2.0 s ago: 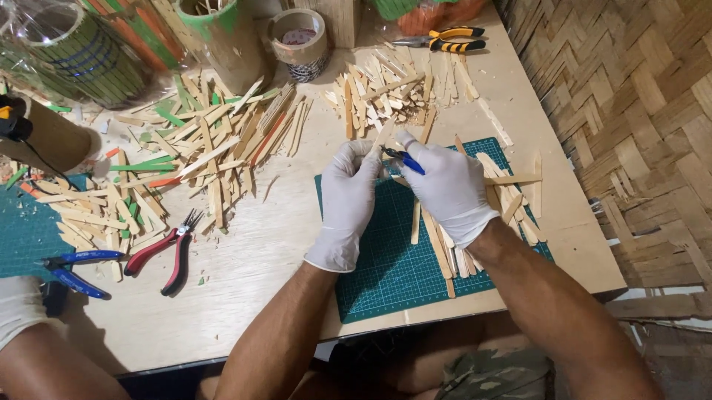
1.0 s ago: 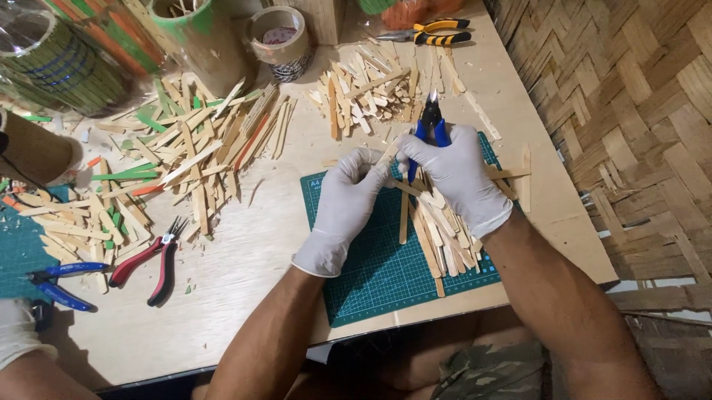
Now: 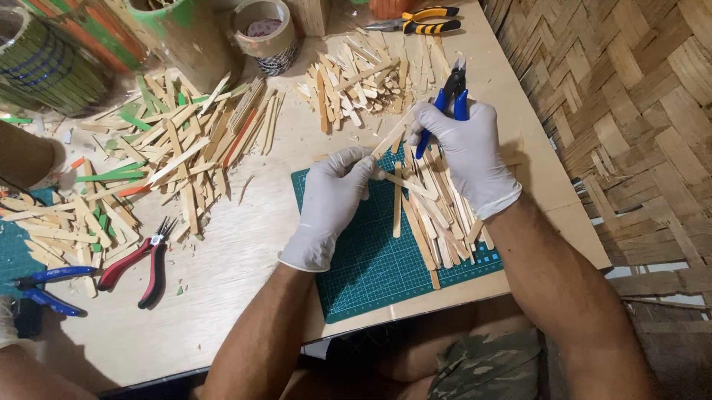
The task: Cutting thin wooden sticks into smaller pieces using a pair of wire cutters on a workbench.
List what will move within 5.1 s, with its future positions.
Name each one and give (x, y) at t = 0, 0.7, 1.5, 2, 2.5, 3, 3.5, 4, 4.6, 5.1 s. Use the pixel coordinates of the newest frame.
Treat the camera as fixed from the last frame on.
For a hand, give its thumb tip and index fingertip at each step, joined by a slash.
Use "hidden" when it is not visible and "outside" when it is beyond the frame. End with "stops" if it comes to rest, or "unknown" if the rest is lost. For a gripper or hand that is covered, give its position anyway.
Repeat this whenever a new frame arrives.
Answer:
blue-handled wire cutters: (452, 98) (449, 97) (394, 148) (389, 154) (389, 154) (388, 157) (386, 156) (385, 156) (382, 153) (435, 106)
flat wooden craft stick: (393, 136) (393, 138) (363, 102) (370, 103) (374, 103) (375, 105) (376, 104) (375, 106) (373, 102) (377, 111)
left hand: (374, 161)/(381, 156) (376, 164)/(382, 151) (352, 140)/(362, 141) (352, 140)/(360, 136) (357, 142)/(363, 136) (359, 143)/(364, 137) (357, 145)/(360, 135) (359, 146)/(359, 132) (351, 144)/(353, 132) (355, 148)/(360, 135)
right hand: (410, 107)/(415, 114) (407, 109)/(413, 116) (375, 148)/(379, 145) (381, 155)/(378, 144) (380, 155)/(381, 155) (376, 153)/(381, 161) (375, 153)/(389, 167) (374, 153)/(391, 165) (371, 151)/(385, 159) (381, 116)/(395, 120)

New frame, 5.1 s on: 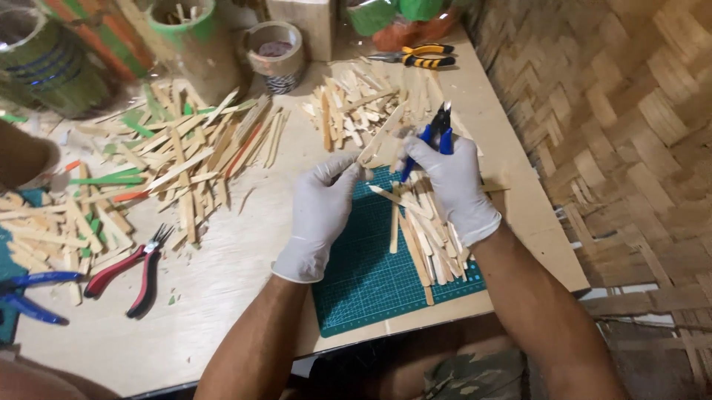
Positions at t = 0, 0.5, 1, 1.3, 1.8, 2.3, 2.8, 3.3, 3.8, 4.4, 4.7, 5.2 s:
blue-handled wire cutters: (437, 133) (434, 138) (404, 161) (402, 166) (392, 165) (408, 155) (401, 169) (405, 168) (425, 142) (416, 154) (421, 143) (388, 176)
flat wooden craft stick: (382, 134) (398, 159) (372, 177) (371, 174) (349, 162) (357, 162) (351, 159) (348, 159) (365, 166) (375, 181) (373, 159) (364, 156)
left hand: (359, 167)/(364, 156) (385, 188)/(387, 175) (382, 175)/(374, 176) (382, 171)/(376, 172) (350, 154)/(349, 159) (354, 156)/(353, 163) (348, 147)/(343, 169) (350, 147)/(345, 171) (355, 149)/(345, 137) (366, 183)/(366, 178) (357, 168)/(356, 174) (354, 157)/(357, 162)
right hand: (387, 139)/(399, 143) (396, 150)/(411, 156) (375, 169)/(385, 171) (365, 165)/(371, 155) (356, 181)/(365, 169) (375, 176)/(386, 170) (367, 171)/(378, 160) (367, 171)/(379, 161) (384, 167)/(397, 167) (388, 181)/(398, 174) (381, 153)/(389, 158) (376, 173)/(380, 173)

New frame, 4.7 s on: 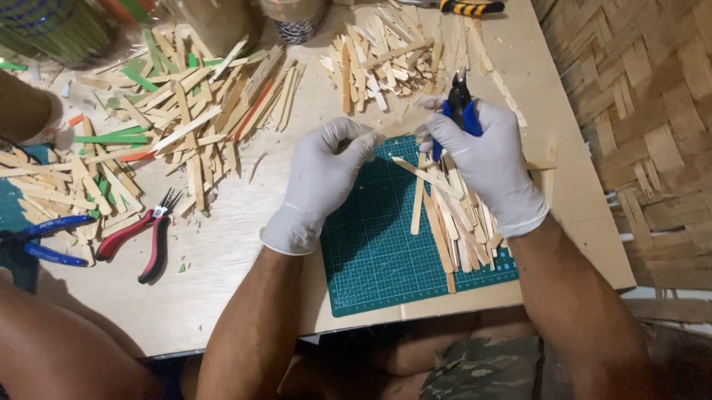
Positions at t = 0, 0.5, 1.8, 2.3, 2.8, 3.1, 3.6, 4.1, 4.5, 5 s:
blue-handled wire cutters: (458, 109) (414, 146) (406, 148) (403, 149) (402, 149) (403, 145) (464, 105) (470, 101) (475, 101) (466, 106)
flat wooden craft stick: (398, 126) (388, 122) (392, 113) (391, 111) (390, 111) (391, 110) (404, 119) (415, 125) (415, 127) (380, 129)
left hand: (379, 135)/(377, 141) (376, 123)/(380, 128) (381, 127)/(384, 127) (377, 129)/(381, 127) (377, 131)/(382, 134) (377, 125)/(382, 129) (379, 129)/(382, 133) (392, 144)/(396, 144) (390, 143)/(391, 131) (400, 136)/(391, 119)
right hand: (409, 119)/(418, 125) (401, 142)/(405, 142) (397, 145)/(406, 157) (392, 143)/(410, 162) (395, 144)/(407, 159) (396, 143)/(404, 148) (412, 103)/(419, 126) (417, 111)/(430, 111) (424, 111)/(435, 102) (421, 107)/(434, 108)

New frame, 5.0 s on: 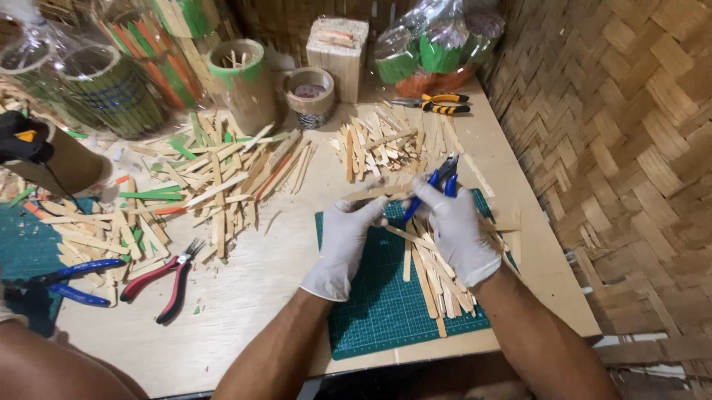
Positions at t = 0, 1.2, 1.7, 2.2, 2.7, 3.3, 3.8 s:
blue-handled wire cutters: (443, 178) (422, 188) (436, 178) (431, 183) (464, 170) (445, 177) (412, 206)
flat wooden craft stick: (376, 193) (376, 180) (381, 178) (380, 169) (400, 192) (379, 191) (365, 181)
notched wooden craft stick: hidden hidden (385, 183) (378, 254) stops
left hand: (392, 199)/(385, 186) (389, 202)/(392, 203) (395, 203)/(395, 203) (377, 198)/(380, 195) (400, 208)/(396, 197) (388, 190)/(396, 194) (366, 181)/(376, 182)
right hand: (408, 177)/(418, 178) (391, 199)/(401, 202) (403, 189)/(416, 200) (402, 196)/(408, 201) (428, 170)/(434, 176) (415, 176)/(416, 181) (394, 208)/(398, 196)

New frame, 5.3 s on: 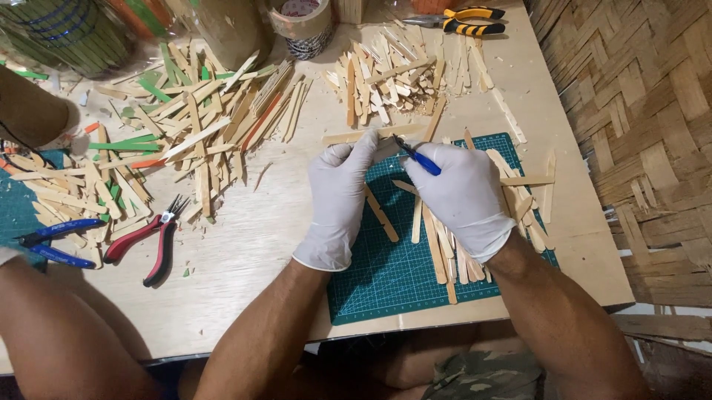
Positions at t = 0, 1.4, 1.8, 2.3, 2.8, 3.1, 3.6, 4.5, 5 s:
blue-handled wire cutters: (417, 157) (416, 156) (414, 157) (412, 159) (414, 161) (412, 155) (457, 122) (466, 119) (471, 119)
flat wooden craft stick: (373, 134) (374, 136) (371, 139) (371, 140) (371, 142) (370, 136) (376, 140) (421, 122) (425, 123)
left hand: (381, 128)/(382, 143) (385, 130)/(387, 135) (390, 135)/(389, 135) (388, 138)/(389, 138) (390, 141)/(391, 143) (392, 131)/(390, 139) (399, 134)/(394, 138) (386, 135)/(386, 138) (388, 136)/(391, 138)
right hand: (407, 155)/(411, 163) (399, 148)/(421, 174) (400, 150)/(420, 174) (401, 157)/(420, 168) (402, 153)/(422, 179) (397, 152)/(410, 153) (413, 130)/(421, 128) (419, 133)/(430, 131) (420, 130)/(427, 126)

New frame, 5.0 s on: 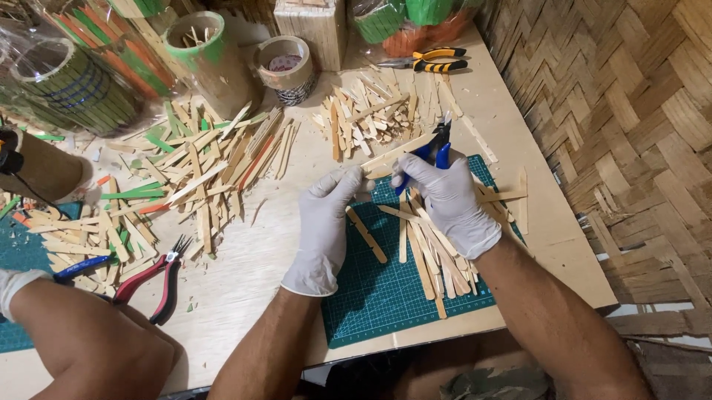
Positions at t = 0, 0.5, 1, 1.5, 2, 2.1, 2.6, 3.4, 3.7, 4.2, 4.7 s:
blue-handled wire cutters: (437, 146) (405, 173) (394, 186) stops
flat wooden craft stick: (397, 152) (377, 143) (388, 152) (393, 158) stops
left hand: (364, 166)/(368, 168) (345, 158)/(350, 158) (357, 164)/(364, 164) (363, 167)/(369, 169) (362, 168)/(368, 168) (362, 168)/(368, 167) (361, 167)/(367, 167) (364, 166)/(371, 166) (364, 167)/(371, 168) (365, 173)/(371, 174) (365, 174)/(372, 179)
right hand: (394, 158)/(400, 154) (387, 174)/(392, 177) (378, 177)/(391, 204) (380, 181)/(387, 198) (382, 181)/(386, 191) (382, 181)/(386, 190) (381, 182)/(387, 189) (384, 179)/(400, 199) (384, 177)/(404, 196) (383, 180)/(406, 195) (381, 183)/(410, 200)

